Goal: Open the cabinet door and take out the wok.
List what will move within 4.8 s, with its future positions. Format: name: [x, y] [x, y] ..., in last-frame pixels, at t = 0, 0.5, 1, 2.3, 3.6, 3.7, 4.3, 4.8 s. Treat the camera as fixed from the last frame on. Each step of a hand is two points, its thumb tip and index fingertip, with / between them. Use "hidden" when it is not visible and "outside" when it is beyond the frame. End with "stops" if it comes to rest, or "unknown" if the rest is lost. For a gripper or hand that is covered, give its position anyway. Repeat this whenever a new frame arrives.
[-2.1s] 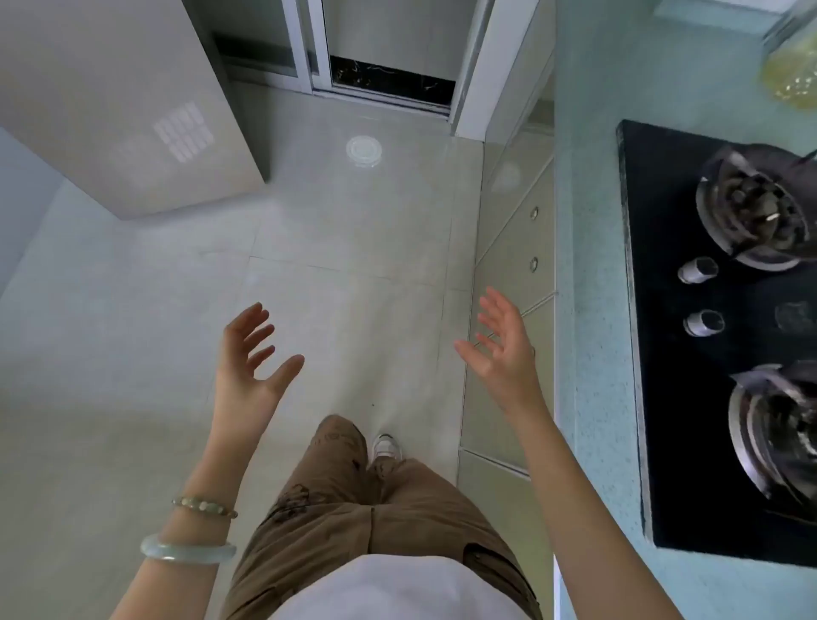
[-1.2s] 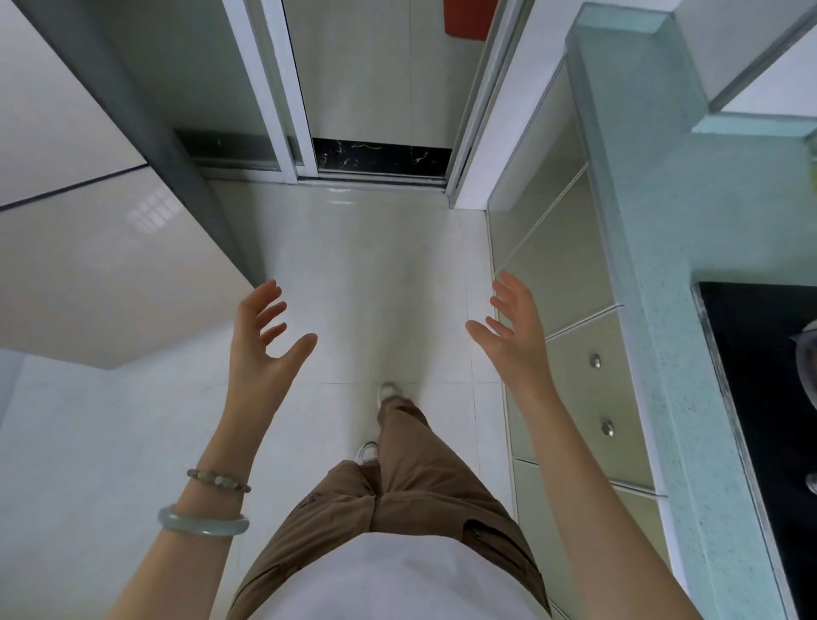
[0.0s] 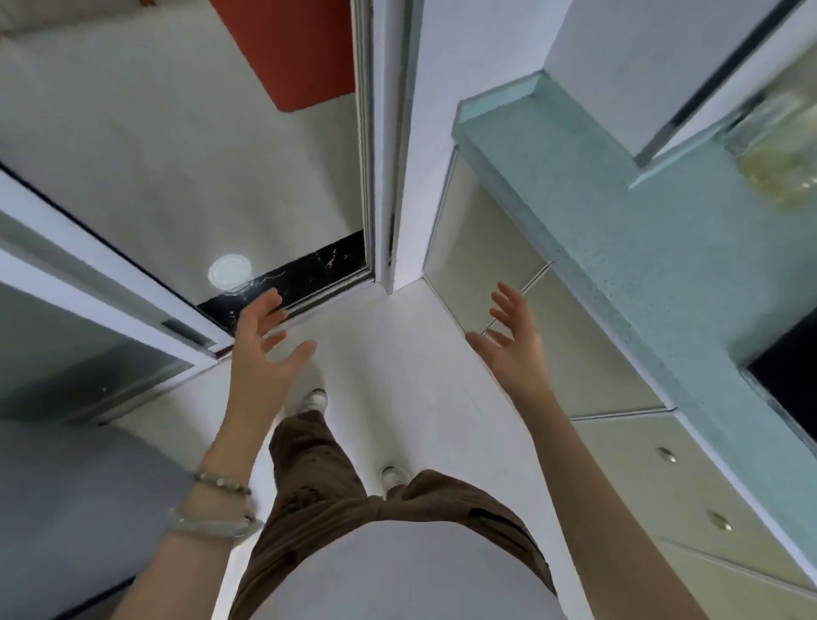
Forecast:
olive-green cabinet door: [475, 247] [475, 247] [475, 247] [475, 247] [451, 275] [441, 277] [418, 281] [417, 274]
left hand: [314, 342]/[283, 292] [363, 250]/[375, 196] [401, 239]/[415, 202] [491, 283]/[510, 270] [473, 267]/[492, 267] [459, 269]/[479, 267] [409, 273]/[432, 254] [402, 267]/[422, 262]
right hand: [465, 333]/[495, 284] [477, 322]/[535, 302] [490, 351]/[550, 339] [504, 336]/[538, 333] [480, 301]/[513, 286] [468, 298]/[499, 272] [427, 292]/[444, 262] [422, 293]/[431, 258]

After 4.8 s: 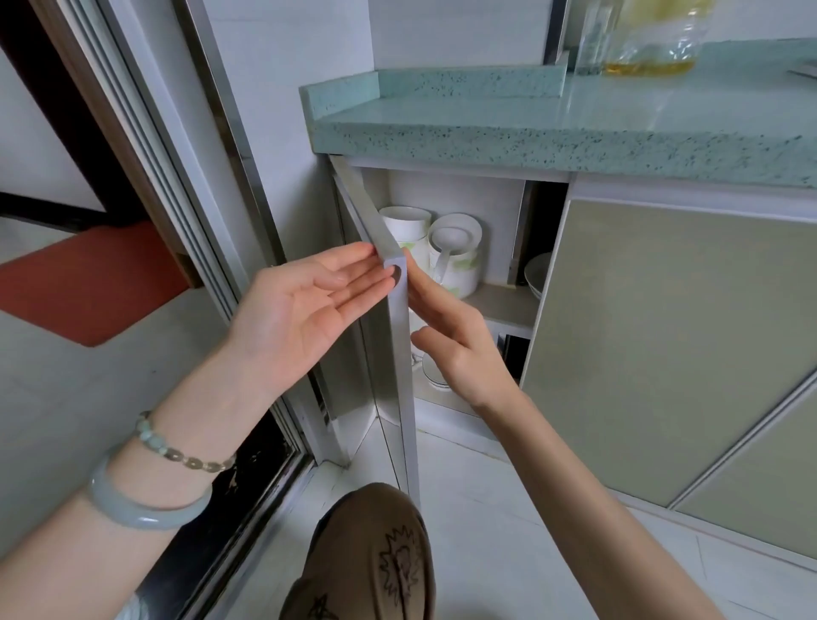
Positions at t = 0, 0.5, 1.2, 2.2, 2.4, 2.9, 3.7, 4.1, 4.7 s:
olive-green cabinet door: [380, 339] [317, 358] [297, 360] [356, 395] stops
olive-green cabinet door: [657, 352] [657, 352] [657, 352] [648, 356] [653, 373] [745, 482] outside outside [697, 477]
left hand: [350, 290]/[387, 257] [188, 308]/[200, 259] [198, 308]/[97, 244] [560, 335]/[546, 314] [571, 370]/[550, 373] [740, 593]/[727, 575] outside outside [501, 403]/[501, 401]
right hand: [419, 345]/[394, 264] [305, 340]/[245, 267] [295, 317]/[226, 264] [547, 291]/[549, 283] [571, 331]/[572, 333] [805, 525]/outside outside outside [695, 494]/[679, 479]

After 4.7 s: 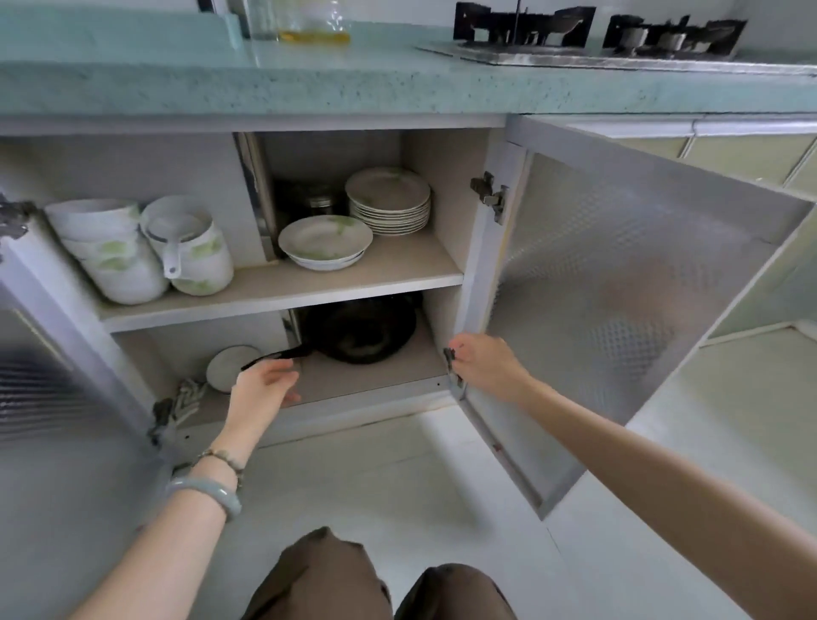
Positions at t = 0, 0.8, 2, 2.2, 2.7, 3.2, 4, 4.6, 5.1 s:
black wok with long handle: [360, 329] [360, 329] [335, 374] [328, 379] [328, 381] [329, 383] [328, 391] [340, 372] [334, 283]
left hand: [295, 372]/[296, 370] [297, 362]/[300, 366] [231, 416]/[241, 418] [218, 418]/[231, 422] [235, 417]/[240, 419] [239, 419]/[245, 420] [234, 422]/[237, 422] [212, 406]/[214, 409] [142, 334]/[151, 335]
right hand: [455, 363]/[444, 359] [405, 355]/[405, 353] [411, 378]/[418, 368] [399, 379]/[410, 371] [392, 388]/[391, 387] [393, 369]/[405, 364] [408, 373]/[409, 373] [448, 373]/[448, 368] [511, 325]/[513, 318]

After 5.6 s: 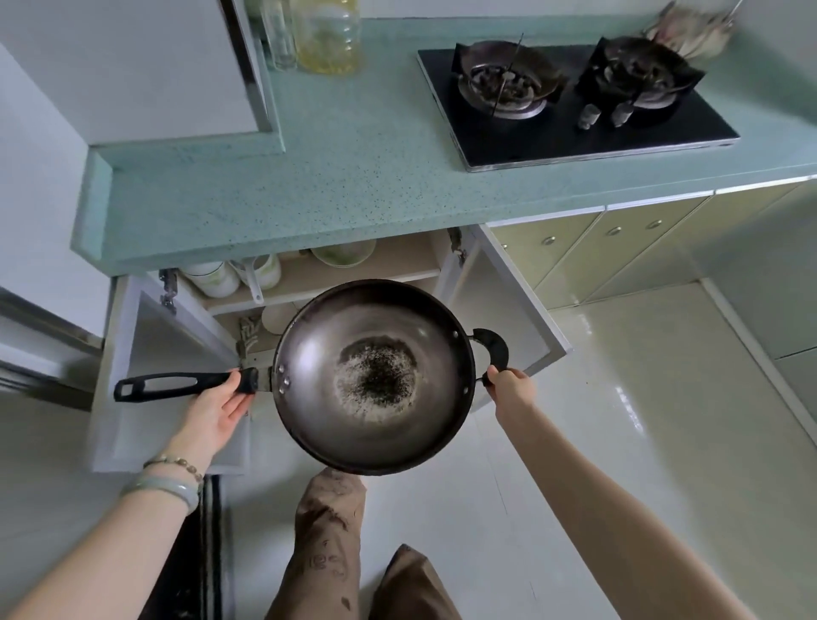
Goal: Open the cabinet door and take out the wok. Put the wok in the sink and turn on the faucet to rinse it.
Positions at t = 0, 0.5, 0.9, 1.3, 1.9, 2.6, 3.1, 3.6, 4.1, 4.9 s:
black wok with long handle: [374, 376] [359, 355] [470, 337] [656, 361] outside outside outside outside outside outside
left hand: [242, 376]/[245, 373] [215, 333]/[215, 331] [342, 268]/[343, 265] [536, 271]/[532, 267] [745, 237]/[741, 232] outside outside outside outside outside
right hand: [486, 372]/[489, 375] [489, 364]/[493, 367] [613, 391]/[616, 392] outside outside outside outside outside outside outside

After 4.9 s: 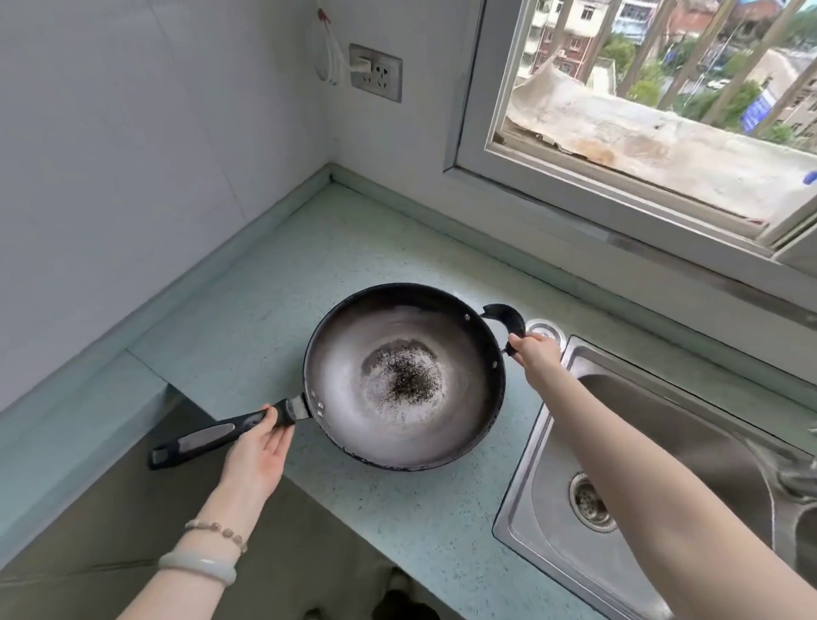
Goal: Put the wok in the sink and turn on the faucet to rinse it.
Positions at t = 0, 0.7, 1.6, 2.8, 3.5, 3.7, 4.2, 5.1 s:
black wok with long handle: [405, 376] [404, 375] [394, 376] [385, 391] [382, 385] [381, 385] [399, 397] [670, 524]
left hand: [278, 411]/[280, 405] [295, 447]/[302, 446] [303, 466]/[296, 438] [363, 517]/[367, 523] [337, 499]/[343, 501] [340, 515]/[344, 518] [372, 541]/[372, 533] outside
right hand: [508, 340]/[516, 339] [497, 350]/[510, 347] [447, 409]/[448, 382] [330, 572]/[344, 571] [310, 539]/[336, 542] [281, 553]/[308, 551] [327, 599]/[340, 595] outside

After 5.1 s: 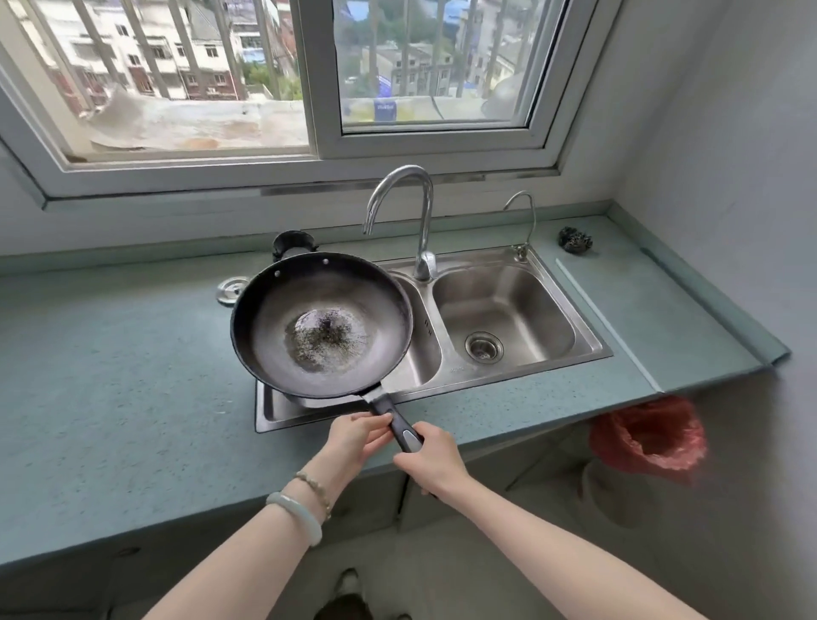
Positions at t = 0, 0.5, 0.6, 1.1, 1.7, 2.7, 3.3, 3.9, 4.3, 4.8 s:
black wok with long handle: [322, 326] [351, 325] [352, 326] [353, 334] [356, 330] [352, 336] stops
left hand: [393, 425]/[381, 416] [405, 419]/[410, 405] [408, 416]/[415, 402] [430, 379]/[435, 379] [432, 371]/[437, 363] [407, 360]/[405, 360] [350, 310]/[354, 309] [429, 270]/[437, 265] [429, 269]/[438, 261] [409, 221]/[412, 216]
right hand: [401, 458]/[414, 454] [435, 429]/[443, 425] [438, 427]/[447, 422] [460, 407]/[468, 396] [463, 387]/[471, 379] [436, 336]/[448, 337] [436, 272]/[441, 276] [448, 282]/[446, 276] [450, 279]/[441, 275] [454, 272]/[445, 264]

